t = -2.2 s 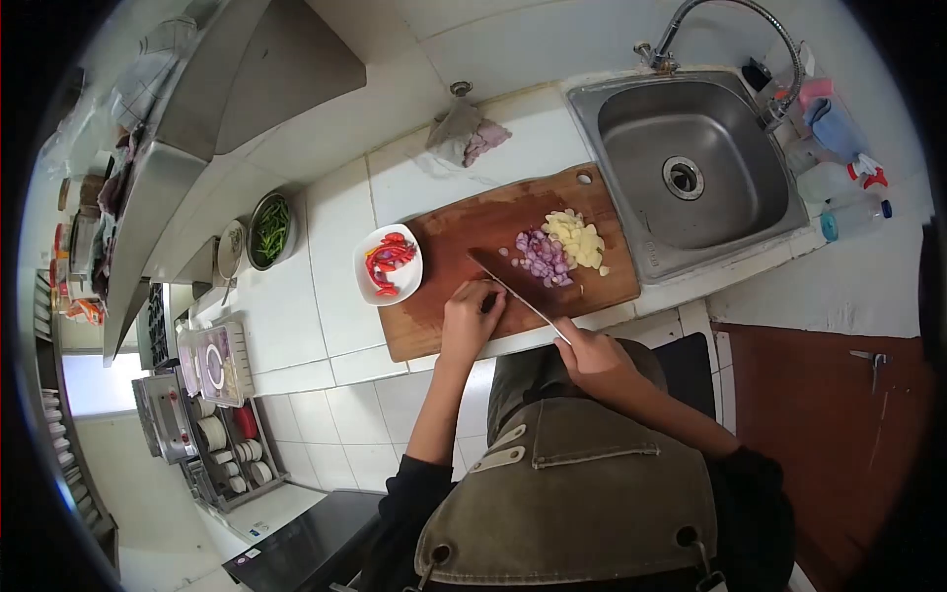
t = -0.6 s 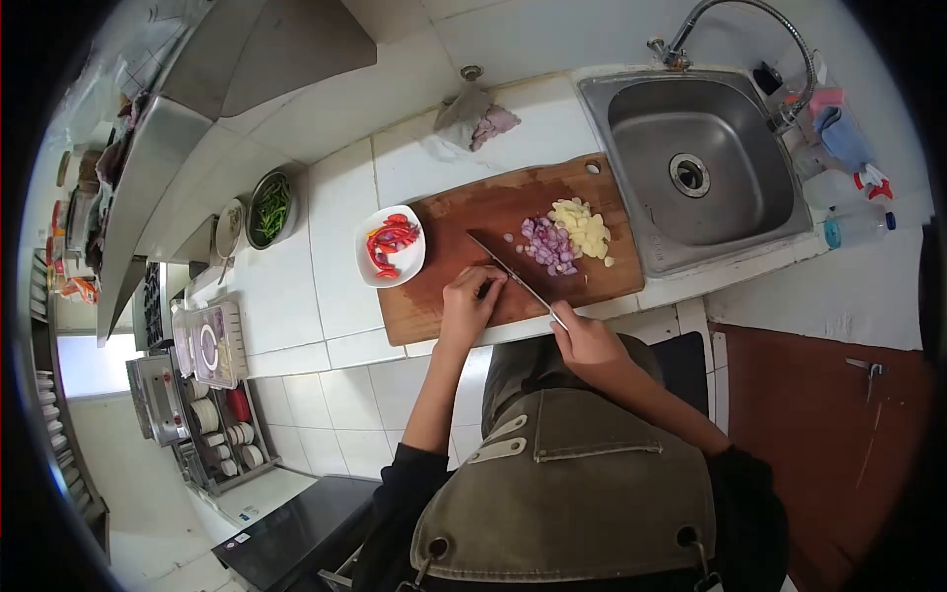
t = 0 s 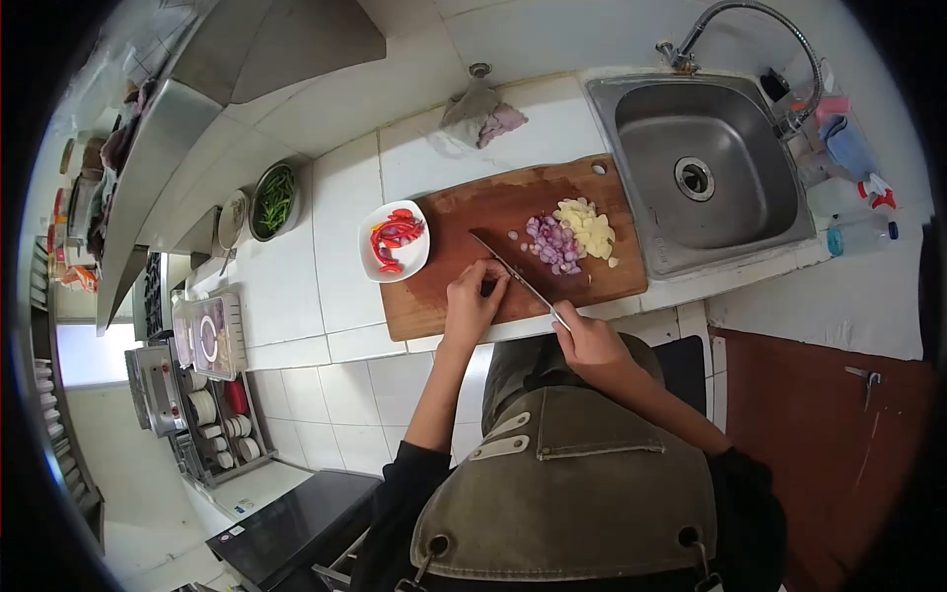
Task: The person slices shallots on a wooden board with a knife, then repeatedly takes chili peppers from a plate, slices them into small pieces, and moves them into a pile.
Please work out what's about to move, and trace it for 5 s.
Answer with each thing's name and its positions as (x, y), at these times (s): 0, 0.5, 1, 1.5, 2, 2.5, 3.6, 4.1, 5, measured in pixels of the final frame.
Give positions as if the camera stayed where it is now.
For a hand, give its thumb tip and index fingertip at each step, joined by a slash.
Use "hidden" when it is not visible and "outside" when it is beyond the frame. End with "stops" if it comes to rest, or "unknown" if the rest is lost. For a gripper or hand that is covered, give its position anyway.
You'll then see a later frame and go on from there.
large kitchen knife: (522, 281) (522, 285) (542, 266) (546, 273) (541, 278) (543, 284) (534, 277) stops
small peeled purple shallot: hidden hidden (382, 252) (443, 258) (518, 273) stops
left hand: (504, 277)/(498, 272) (434, 264)/(428, 253) (386, 254)/(377, 248) (441, 257)/(431, 254) (517, 277)/(515, 268) stops

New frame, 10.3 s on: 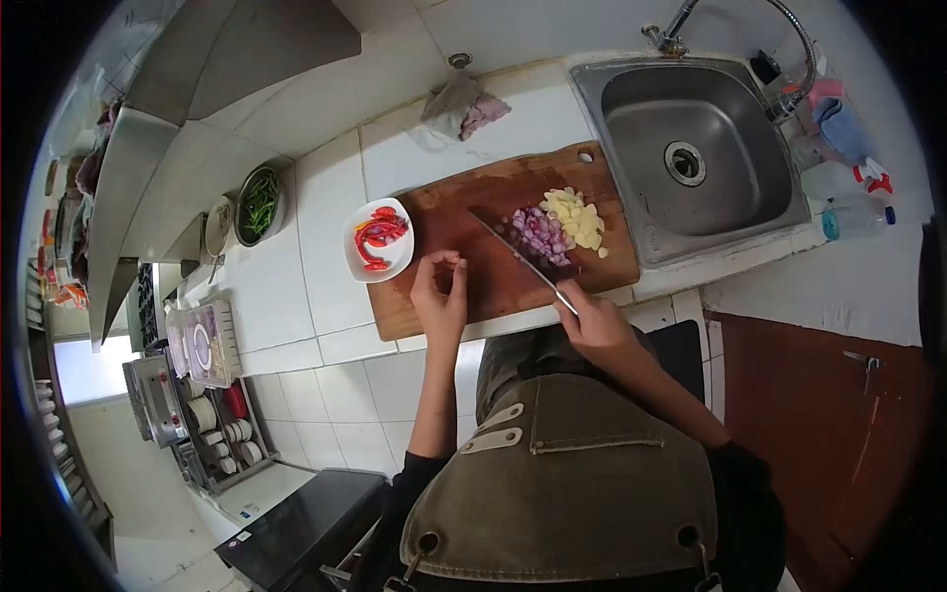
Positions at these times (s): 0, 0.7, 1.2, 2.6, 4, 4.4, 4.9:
large kitchen knife: (528, 263) (549, 278) (568, 279) (602, 261) (545, 284) (537, 279) (538, 287)
small peeled purple shallot: hidden hidden hidden (373, 233) (493, 262) stops
left hand: (459, 264)/(452, 256) (550, 261)/(484, 204) (524, 231)/(470, 186) (477, 233)/(479, 218) (493, 267)/(487, 256) (494, 272)/(490, 264) (494, 271)/(492, 265)
right hand: (557, 310)/(560, 295) (581, 321)/(578, 290) (613, 333)/(613, 303) (644, 325)/(648, 294) (584, 328)/(585, 312) (577, 327)/(574, 307) (579, 338)/(577, 314)

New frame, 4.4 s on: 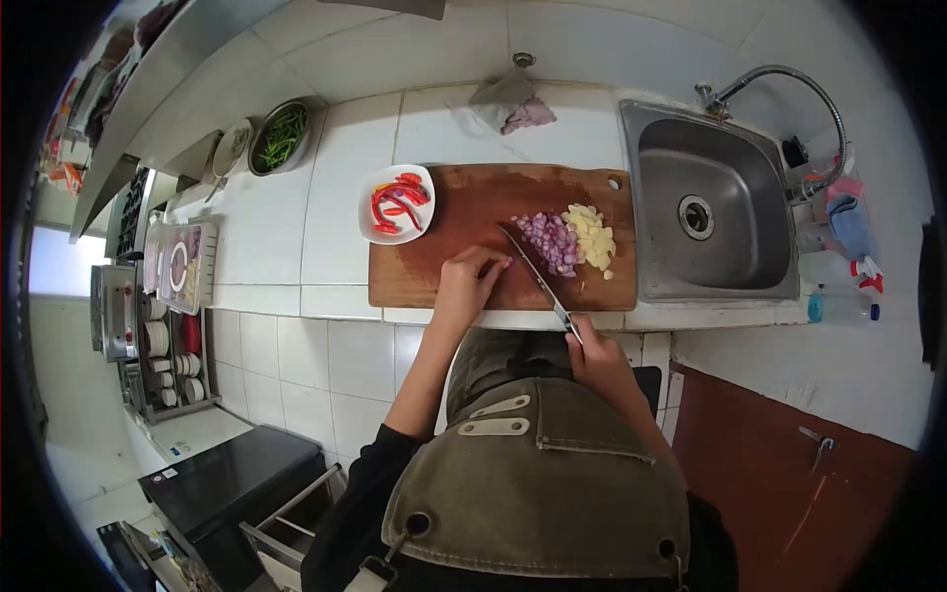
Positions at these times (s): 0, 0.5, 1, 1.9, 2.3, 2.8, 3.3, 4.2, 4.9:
large kitchen knife: (543, 283) (542, 291) (539, 289) (523, 270) (526, 273) (529, 279) (532, 282) (525, 269) (522, 269)
left hand: (504, 265)/(503, 257) (505, 264)/(505, 258) (504, 265)/(503, 259) (504, 266)/(504, 260) (504, 266)/(502, 259) (504, 266)/(502, 259) (504, 268)/(502, 262) (514, 312)/(514, 306) (495, 269)/(490, 257)
right hand: (570, 338)/(571, 318) (569, 349)/(572, 326) (565, 346)/(567, 322) (549, 327)/(551, 304) (550, 328)/(553, 307) (555, 333)/(556, 312) (559, 336)/(561, 314) (548, 321)/(549, 301) (546, 322)/(549, 302)

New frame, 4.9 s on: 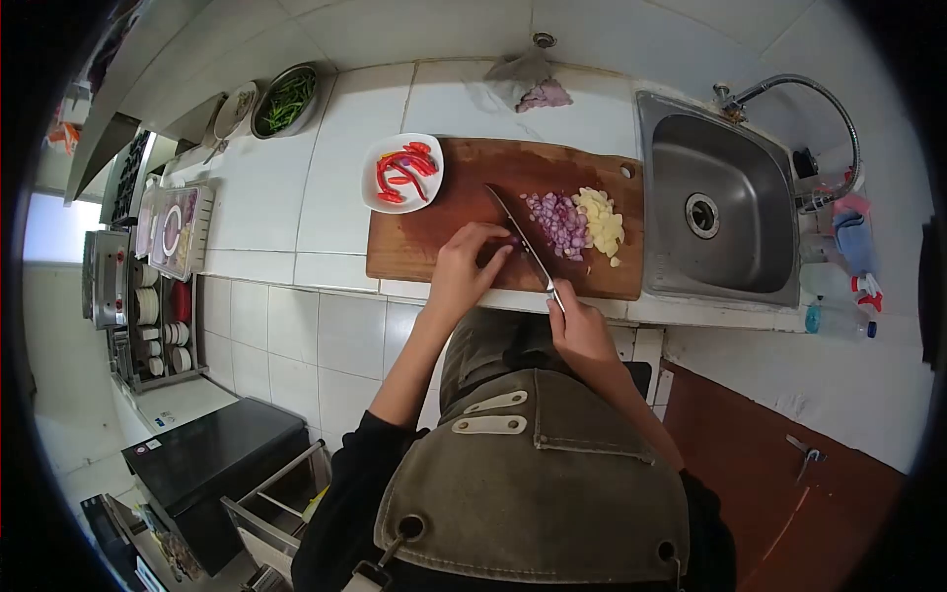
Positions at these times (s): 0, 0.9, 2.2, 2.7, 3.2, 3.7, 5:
large kitchen knife: (528, 249) (540, 265) (538, 265) (529, 257) (540, 263) (544, 269) (554, 247)
left hand: (502, 246)/(497, 233) (507, 250)/(507, 242) (507, 250)/(507, 243) (507, 248)/(507, 243) (510, 252)/(509, 244) (514, 254)/(512, 248) (400, 163)/(407, 149)
right hand: (549, 304)/(553, 285) (566, 325)/(569, 303) (561, 320)/(564, 299) (555, 310)/(556, 290) (562, 315)/(564, 295) (567, 321)/(569, 300) (576, 302)/(578, 284)

